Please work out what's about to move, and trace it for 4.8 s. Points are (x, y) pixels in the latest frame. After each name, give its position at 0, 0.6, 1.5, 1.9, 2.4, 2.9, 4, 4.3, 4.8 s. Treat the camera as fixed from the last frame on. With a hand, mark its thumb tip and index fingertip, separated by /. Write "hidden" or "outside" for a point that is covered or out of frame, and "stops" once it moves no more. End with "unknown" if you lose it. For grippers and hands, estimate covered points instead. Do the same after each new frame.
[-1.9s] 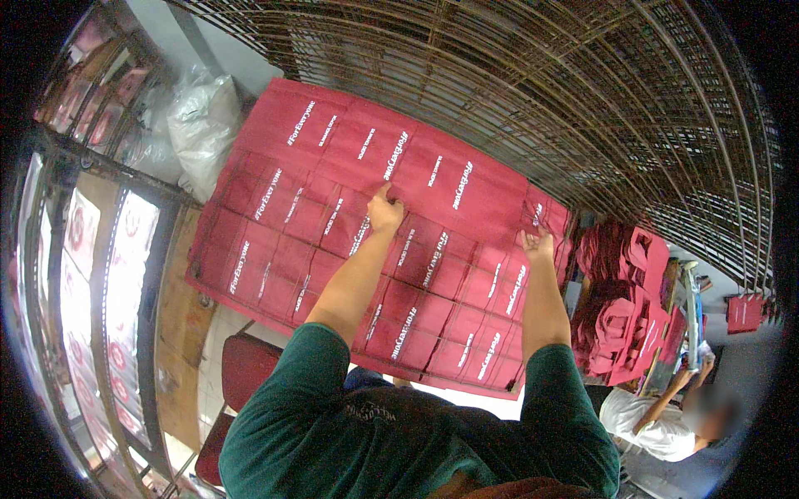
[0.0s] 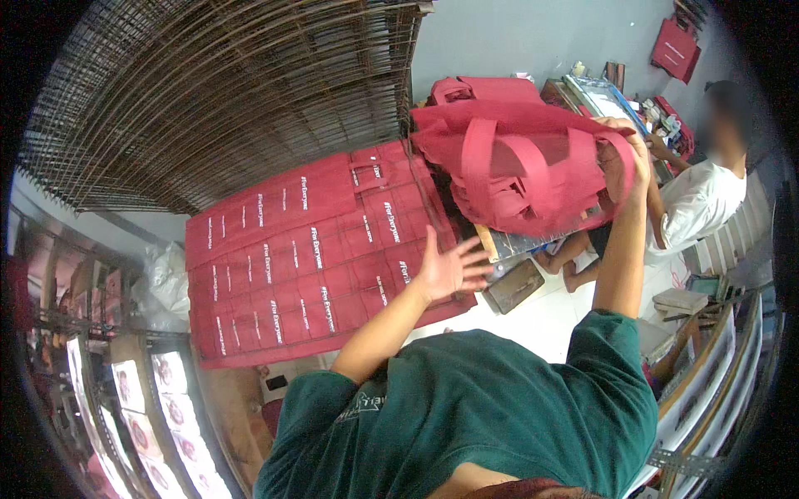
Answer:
red printed tote bag: (518, 140) (401, 247) (378, 174) (377, 176) (377, 172) stops
red printed tote bag: hidden hidden (511, 141) (511, 141) (511, 141) (511, 141) (492, 162) (446, 166) (243, 254)
left hand: (427, 230)/(476, 245) (331, 260)/(326, 242) (339, 215)/(325, 205) (347, 210)/(331, 201) (350, 210)/(333, 201) (350, 206)/(324, 195) (494, 269)/(464, 208) (468, 232)/(441, 197) (269, 263)/(251, 249)
right hand: (613, 135)/(597, 119) (517, 280)/(498, 268) (435, 174)/(440, 169) (432, 166)/(443, 154) (424, 148)/(443, 138) (424, 266)/(416, 249) (475, 192)/(459, 169) (435, 200)/(413, 177) (426, 234)/(408, 251)

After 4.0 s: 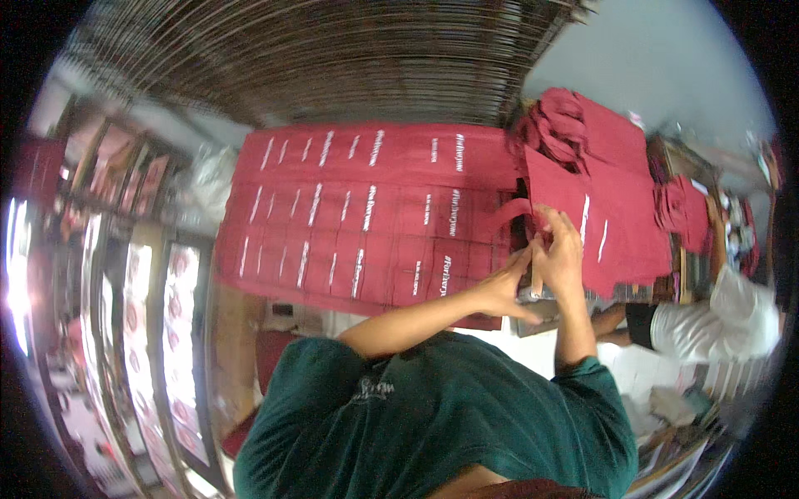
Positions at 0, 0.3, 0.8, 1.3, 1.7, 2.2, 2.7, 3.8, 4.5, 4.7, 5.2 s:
red printed tote bag: (579, 218) (533, 206) (287, 209) (247, 209) (229, 186) (258, 201) (263, 201) (252, 204) stops
left hand: (530, 317)/(529, 243) (523, 275)/(513, 228) (309, 229)/(296, 206) (214, 206)/(211, 196) (204, 265)/(191, 266) (324, 424)/(321, 420) (296, 381)/(293, 380) (300, 396)/(298, 396) (321, 334)/(320, 328) (344, 319)/(340, 308) (347, 343)/(346, 336)
right hand: (547, 237)/(543, 208) (508, 237)/(496, 205) (481, 255)/(456, 261) (309, 225)/(311, 199) (269, 220)/(275, 195) (289, 228)/(295, 208) (290, 231)/(299, 212) (275, 233)/(283, 211) (476, 270)/(488, 256) (516, 322)/(527, 315) (543, 340)/(550, 336)

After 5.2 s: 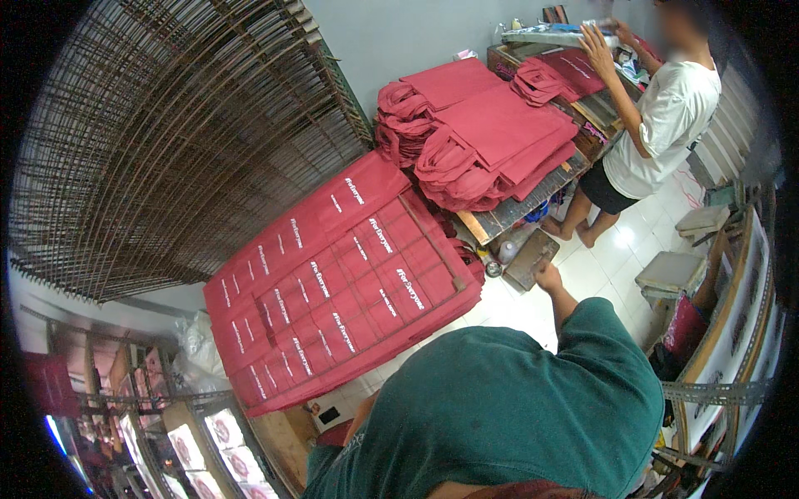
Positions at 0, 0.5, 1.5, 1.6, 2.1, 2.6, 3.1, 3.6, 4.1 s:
red printed tote bag: (577, 69) (577, 69) (442, 156) (449, 176) (332, 210) (297, 315) (249, 303) (275, 308) (277, 307)
left hand: (384, 396)/(382, 393) (389, 405)/(387, 405) (375, 278)/(428, 268) (363, 263)/(428, 239) (310, 238)/(310, 227) (288, 316)/(285, 312) (252, 327)/(253, 324) (287, 331)/(286, 330) (289, 333)/(283, 340)
right hand: (536, 271)/(540, 264) (566, 146)/(567, 147) (449, 90)/(407, 59) (468, 83)/(415, 53) (451, 200)/(396, 183) (389, 228)/(377, 237) (332, 230)/(332, 221) (329, 238)/(335, 225) (342, 246)/(348, 232)

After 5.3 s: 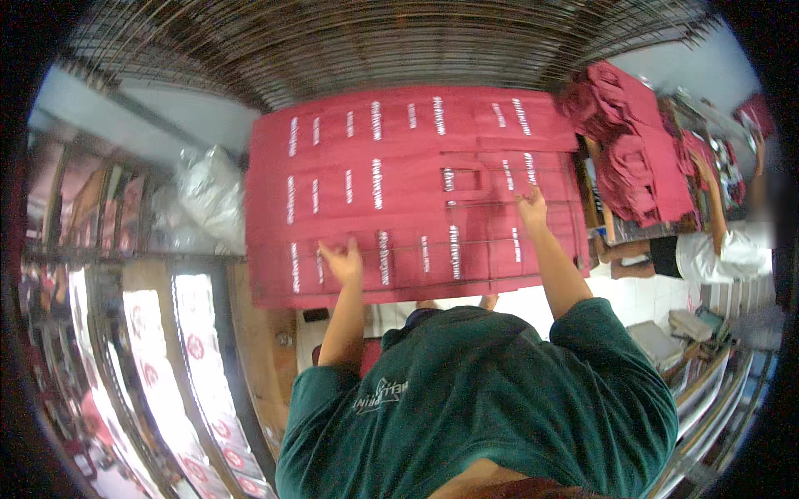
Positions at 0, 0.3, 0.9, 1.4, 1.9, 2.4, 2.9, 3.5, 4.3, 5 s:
red printed tote bag: hidden (700, 157) (687, 173) (707, 184) (716, 250) (610, 253) (481, 174) (439, 179) stops
left hand: (351, 242)/(319, 243) (391, 295)/(370, 285) (415, 313)/(396, 306) (516, 270)/(503, 262) (617, 215)/(627, 213) (542, 251)/(528, 219) (422, 218)/(406, 191) (398, 223)/(382, 213) (396, 221)/(380, 211) (398, 231)/(378, 222)
right hand: (516, 194)/(527, 184) (625, 204)/(635, 205) (656, 194)/(664, 186) (716, 179)/(719, 170) (755, 212)/(755, 193) (639, 250)/(631, 237) (572, 164)/(565, 156) (534, 170)/(536, 162) (539, 176)/(547, 167) (583, 240)/(592, 236)

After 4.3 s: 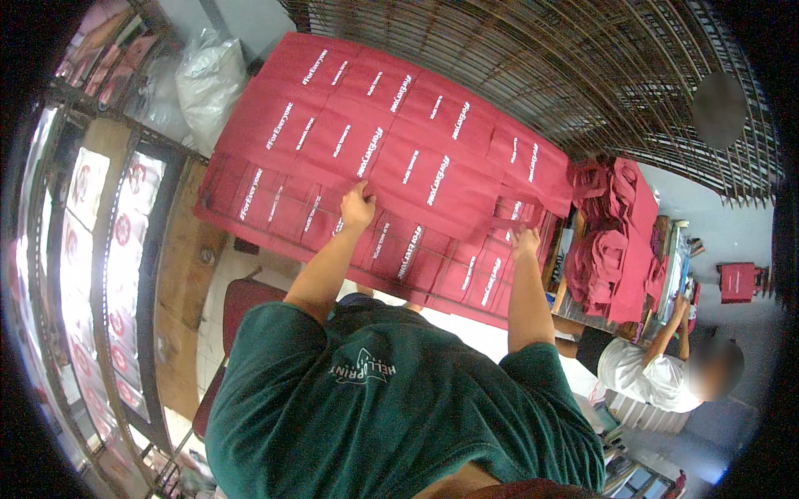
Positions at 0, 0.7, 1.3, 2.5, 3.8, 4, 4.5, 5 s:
red printed tote bag: hidden hidden (673, 300) (641, 284) (538, 308) (513, 303) (522, 207) (508, 217)
left hand: (373, 196)/(364, 179) (371, 207)/(358, 189) (410, 268)/(409, 255) (500, 311)/(496, 295) (509, 314)/(522, 278) (494, 289)/(501, 250) (468, 221)/(468, 199) (459, 221)/(459, 207)
right hand: (521, 228)/(532, 224) (529, 303)/(538, 303) (615, 324)/(615, 327) (660, 318)/(660, 316) (584, 360)/(560, 334) (560, 312)/(559, 308) (559, 251)/(562, 253) (544, 261)/(556, 258)

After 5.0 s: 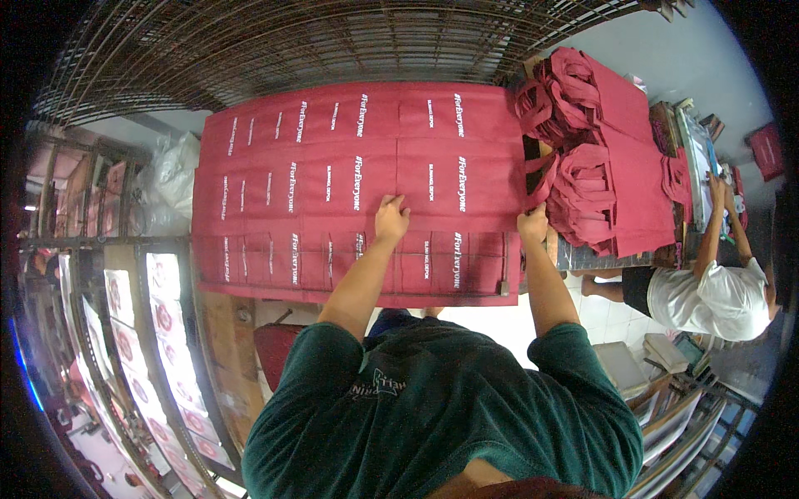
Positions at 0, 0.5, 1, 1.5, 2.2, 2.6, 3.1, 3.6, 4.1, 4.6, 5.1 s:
red printed tote bag: hidden hidden (694, 188) (694, 188) (665, 209) (657, 222) (591, 298) (436, 290) (210, 279) (160, 286) (208, 271)
left hand: (406, 210)/(401, 196) (408, 212)/(402, 196) (410, 215)/(401, 196) (412, 215)/(399, 195) (393, 281)/(381, 264) (406, 290)/(395, 272) (584, 340)/(594, 270) (451, 277)/(439, 247) (183, 267)/(164, 247) (158, 287)/(148, 272) (235, 289)/(221, 288)
right hand: (525, 213)/(540, 204) (520, 214)/(539, 207) (510, 186)/(534, 174) (536, 235)/(555, 222) (628, 229)/(648, 226) (658, 218)/(665, 209) (604, 282)/(612, 274) (563, 301)/(602, 257) (337, 270)/(330, 256) (243, 267)/(250, 230) (302, 276)/(311, 253)

